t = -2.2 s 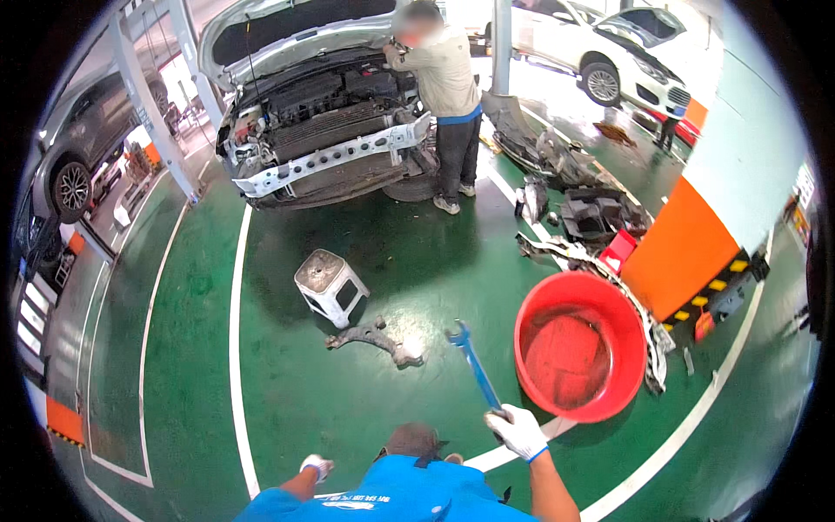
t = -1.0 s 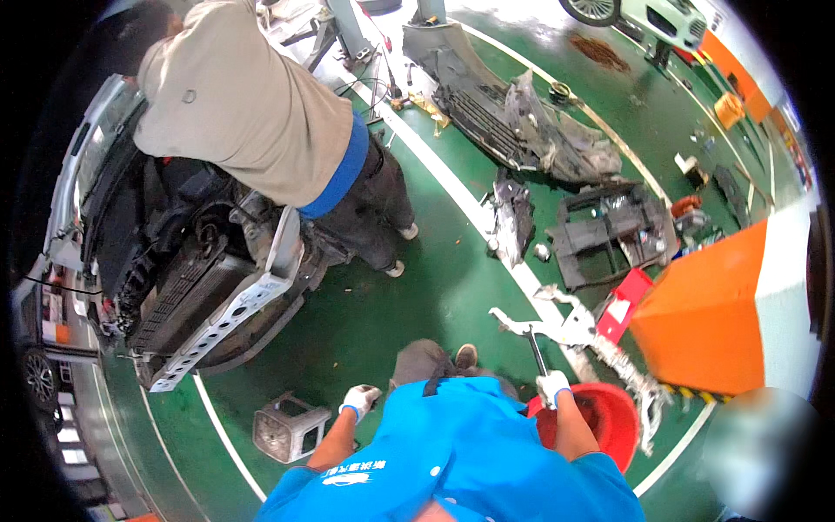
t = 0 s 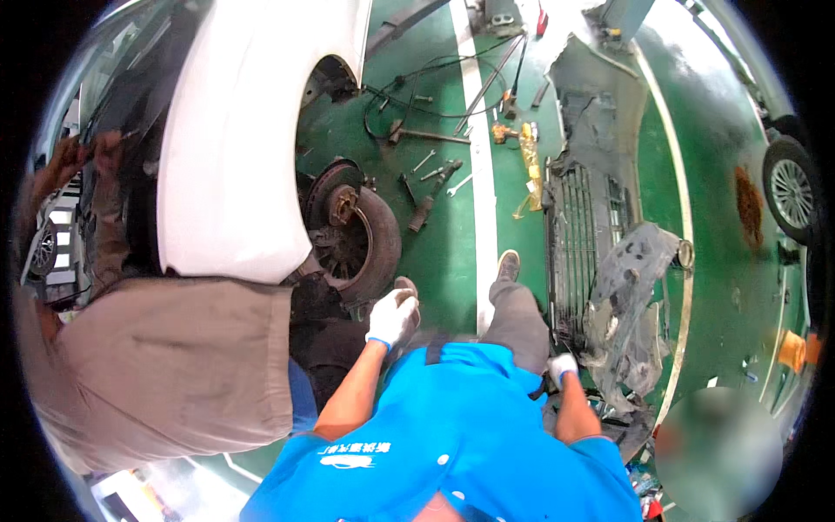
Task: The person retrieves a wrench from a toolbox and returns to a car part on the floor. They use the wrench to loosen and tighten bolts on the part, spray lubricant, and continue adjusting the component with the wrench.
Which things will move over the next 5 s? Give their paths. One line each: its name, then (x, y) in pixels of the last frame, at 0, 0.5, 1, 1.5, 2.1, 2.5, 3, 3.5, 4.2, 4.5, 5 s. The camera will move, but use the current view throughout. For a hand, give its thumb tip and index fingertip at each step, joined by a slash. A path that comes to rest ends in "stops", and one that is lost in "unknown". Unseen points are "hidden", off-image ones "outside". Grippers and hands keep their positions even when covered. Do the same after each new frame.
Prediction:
large combination wrench: (506, 318) (502, 190) (468, 182) (468, 188) (464, 190) (465, 196) (466, 197) (461, 194) (457, 196) (456, 201) (472, 222)
tie rod with ribbed rubber boot: (431, 196) (431, 196) (436, 184) (438, 184) (437, 186) (437, 190) (436, 189) (435, 179) (435, 179) (432, 188) (435, 205)
left hand: (414, 298)/(412, 293) (418, 216)/(413, 218) (440, 191)/(432, 187) (441, 184)/(436, 182) (441, 185)/(436, 188) (441, 188)/(434, 188) (440, 186)/(433, 187) (438, 185)/(427, 171) (464, 196)/(471, 200) (463, 205)/(469, 209) (476, 225)/(478, 234)
right hand: (548, 366)/(553, 368) (522, 207)/(529, 209) (487, 188)/(491, 188) (490, 198)/(489, 194) (483, 201)/(481, 194) (482, 207)/(481, 202) (481, 208)/(480, 209) (477, 208)/(476, 203) (470, 172)/(467, 166) (451, 170)/(445, 167) (465, 190)/(465, 186)

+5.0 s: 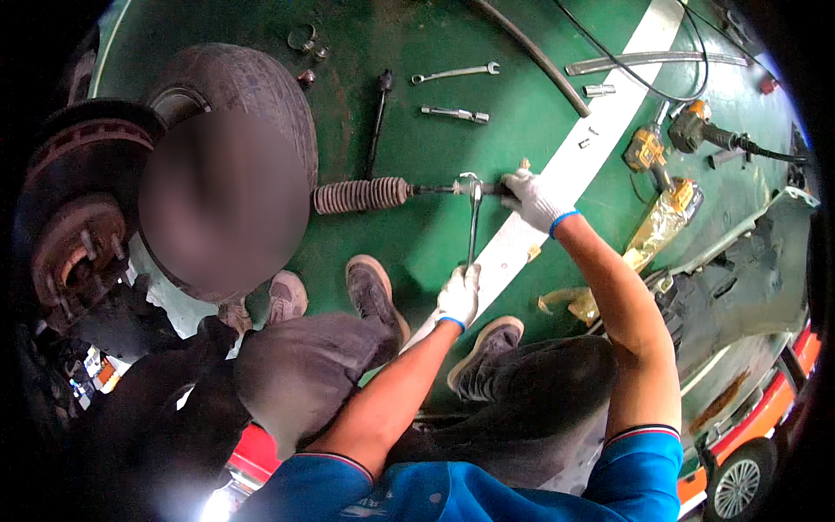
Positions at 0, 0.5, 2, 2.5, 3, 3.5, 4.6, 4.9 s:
large combination wrench: (472, 245) (460, 238) (435, 250) (437, 246) (432, 244) (422, 246) (467, 214) (455, 195)
tie rod with ribbed rubber boot: (424, 191) (416, 188) (413, 184) (414, 171) (410, 173) (414, 158) (429, 163) (438, 162)
medium silver combination wrench: (502, 193) (515, 204) (511, 211) stops
left hand: (473, 267)/(466, 270) (460, 265)/(451, 269) (442, 312)/(438, 294) (435, 307)/(430, 309) (426, 300)/(424, 316) (416, 311)/(406, 295) (411, 188)/(419, 184) (425, 114)/(436, 125)
right hand: (506, 197)/(511, 188) (500, 188)/(500, 182) (503, 165)/(502, 162) (492, 154)/(497, 164) (492, 150)/(500, 152) (497, 154)/(498, 163) (493, 179)/(490, 192) (491, 180)/(486, 194)

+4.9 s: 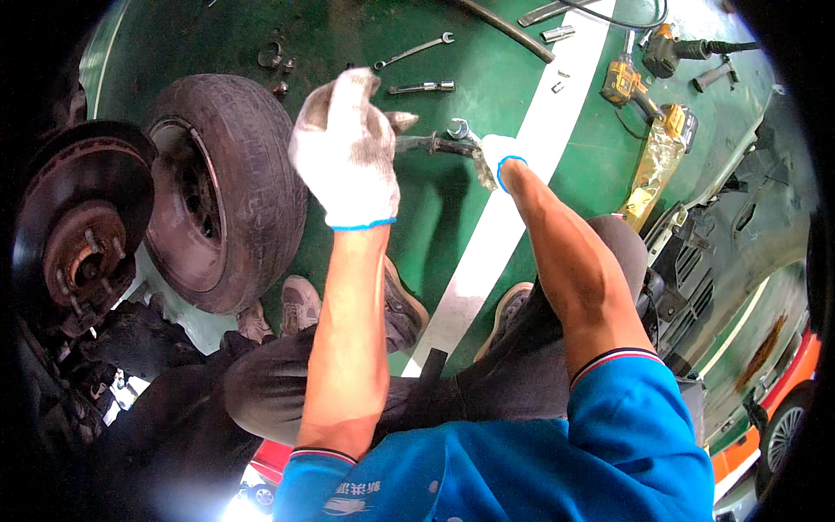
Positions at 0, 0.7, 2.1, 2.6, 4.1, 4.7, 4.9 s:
large combination wrench: (404, 141) (441, 202) (438, 197) (441, 197) (465, 164) (481, 161) (473, 160)
tie rod with ribbed rubber boot: (417, 142) (387, 142) (391, 161) (399, 157) (408, 159) (418, 155) (415, 159)
left hand: (354, 73)/(370, 82) (419, 192)/(410, 182) (433, 149)/(403, 137) (407, 172)/(391, 160) (417, 165)/(405, 157) (423, 162)/(415, 167) (419, 162)/(418, 173)
right hand: (476, 151)/(473, 165) (452, 109)/(459, 103) (433, 221)/(451, 212) (442, 221)/(456, 221) (511, 198)/(506, 180) (524, 192)/(536, 193) (531, 191)/(546, 190)

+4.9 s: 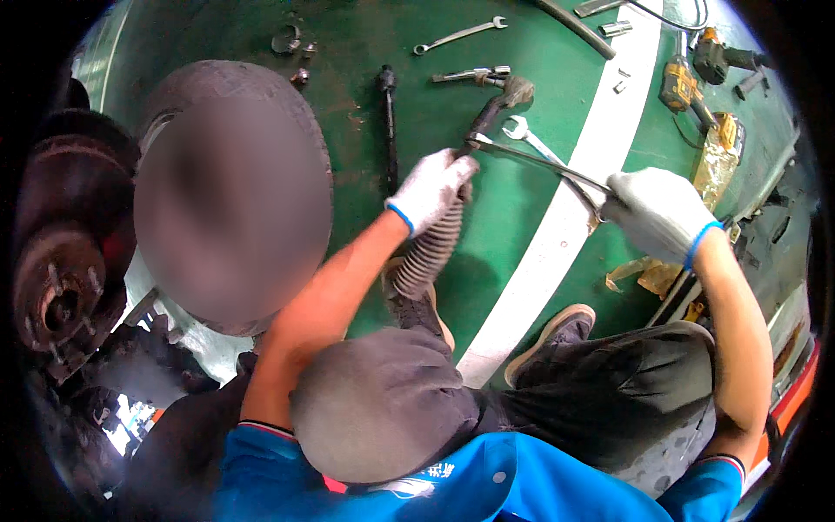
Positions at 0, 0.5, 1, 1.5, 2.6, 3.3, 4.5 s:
large combination wrench: (551, 166) (623, 174) (593, 215) (576, 240) (544, 214) stops
tie rod with ribbed rubber boot: (462, 159) (450, 186) (485, 197) (478, 194) (447, 182) (512, 170) (512, 170)
left hand: (472, 164)/(468, 176) (437, 166)/(480, 190) (490, 195)/(509, 196) (497, 202)/(495, 195) (464, 177)/(466, 184) (276, 285)/(277, 260) (397, 458)/(384, 457)
right hand: (611, 206)/(624, 205) (664, 252)/(671, 253) (635, 264)/(642, 257) (622, 281)/(630, 264) (587, 206)/(588, 184) (453, 138)/(446, 134) (535, 69)/(544, 63)

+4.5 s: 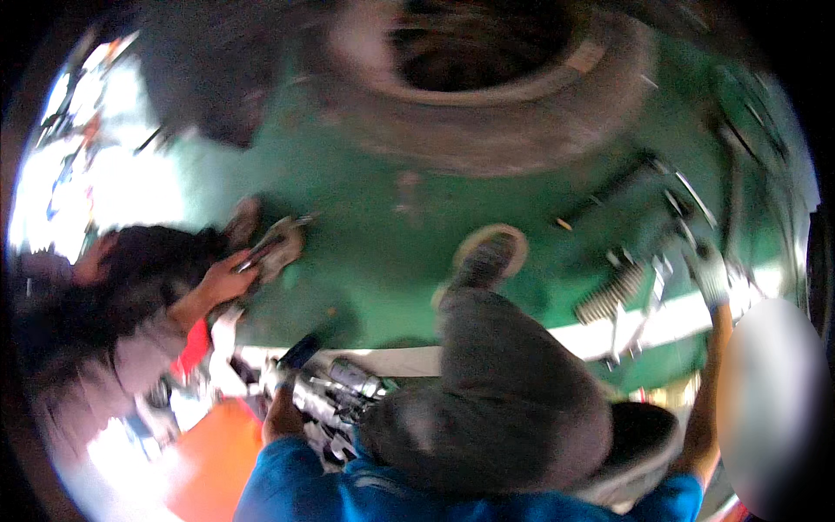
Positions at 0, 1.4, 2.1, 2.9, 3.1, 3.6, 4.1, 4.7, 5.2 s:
tie rod with ribbed rubber boot: (639, 265) (639, 266) (662, 272) (645, 259) (645, 257) (645, 258) (644, 258) (642, 253) (649, 250)
blue lubricant spray can with red straw: (299, 355) (644, 353) (667, 348) (649, 316) (647, 314) (650, 318) (644, 317) (647, 340) (647, 340)
left hand: (285, 370)/(272, 358) (619, 301)/(620, 279) (406, 198)/(395, 167) (625, 278)/(623, 244) (624, 278)/(622, 245) (624, 278)/(624, 245) (626, 279)/(623, 244) (643, 255)/(628, 235) (645, 223)/(648, 236)
right hand: (686, 250)/(689, 251) (636, 358)/(676, 330) (671, 348)/(710, 314) (641, 312)/(671, 282) (640, 308)/(671, 279) (645, 303)/(676, 278) (639, 302)/(673, 274) (647, 328)/(685, 301) (636, 334)/(683, 308)

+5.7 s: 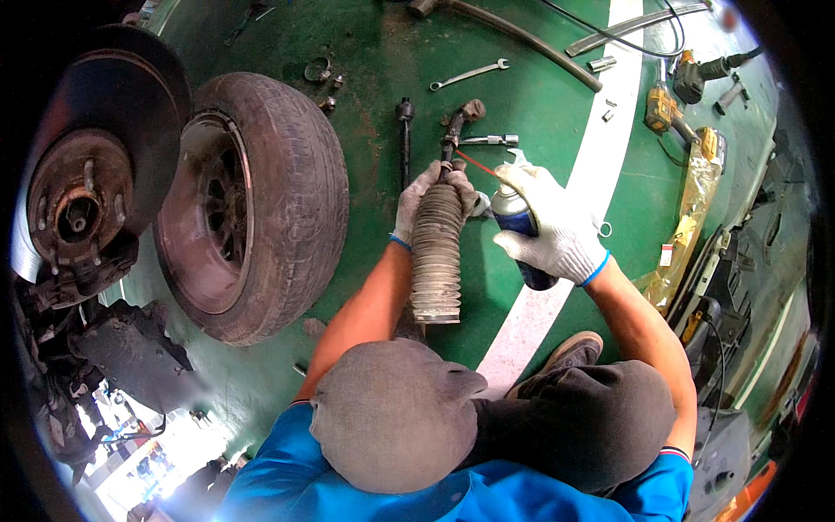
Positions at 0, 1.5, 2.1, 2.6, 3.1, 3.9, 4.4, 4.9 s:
tie rod with ribbed rubber boot: (444, 180) (468, 198) (465, 185) (465, 194) (465, 194) (465, 194) (455, 192) (441, 181)
medium silver combination wrench: (492, 171) (492, 171) (492, 171) (492, 171) (492, 171) (492, 171) (540, 177) (541, 183)
blue lubricant spray can with red straw: (522, 235) (531, 248) (548, 211) (372, 259) (321, 440) (320, 437) hidden hidden
left hand: (433, 160)/(458, 162) (472, 197)/(460, 196) (476, 196)/(453, 170) (417, 295)/(359, 213) (318, 448)/(307, 444) (350, 415)/(344, 417) (464, 193)/(441, 174) (456, 182)/(444, 188)
right hand: (512, 241)/(504, 171) (520, 253)/(503, 191) (537, 221)/(550, 133) (407, 274)/(336, 201) (468, 222)/(438, 174) (564, 189)/(567, 163) (579, 221)/(582, 206) (574, 226)/(577, 223)

